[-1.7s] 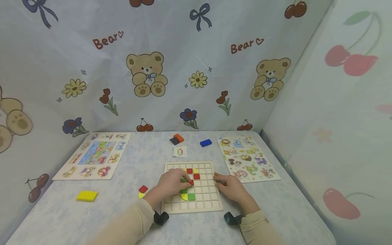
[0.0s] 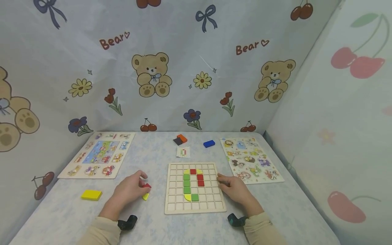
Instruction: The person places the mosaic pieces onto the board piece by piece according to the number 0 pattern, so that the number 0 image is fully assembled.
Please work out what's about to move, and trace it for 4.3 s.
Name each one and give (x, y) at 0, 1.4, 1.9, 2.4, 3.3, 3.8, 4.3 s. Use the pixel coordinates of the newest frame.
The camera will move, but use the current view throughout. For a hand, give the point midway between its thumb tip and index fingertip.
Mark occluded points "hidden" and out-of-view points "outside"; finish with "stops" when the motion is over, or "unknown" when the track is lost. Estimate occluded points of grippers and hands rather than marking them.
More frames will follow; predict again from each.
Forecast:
red square mosaic tile: (147, 186) (202, 191) stops
yellow quarter-circle mosaic tile: (146, 197) (146, 197) (146, 197) (146, 197) (153, 192) (159, 192) (197, 196)
left hand: (150, 185) (204, 195) (205, 193) (155, 183) (155, 190) (162, 192) (201, 199)

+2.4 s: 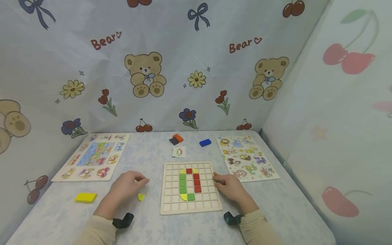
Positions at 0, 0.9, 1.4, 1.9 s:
yellow quarter-circle mosaic tile: (141, 197) (148, 193) (154, 192) (192, 195)
left hand: (150, 183) (151, 190) (158, 193) (197, 199)

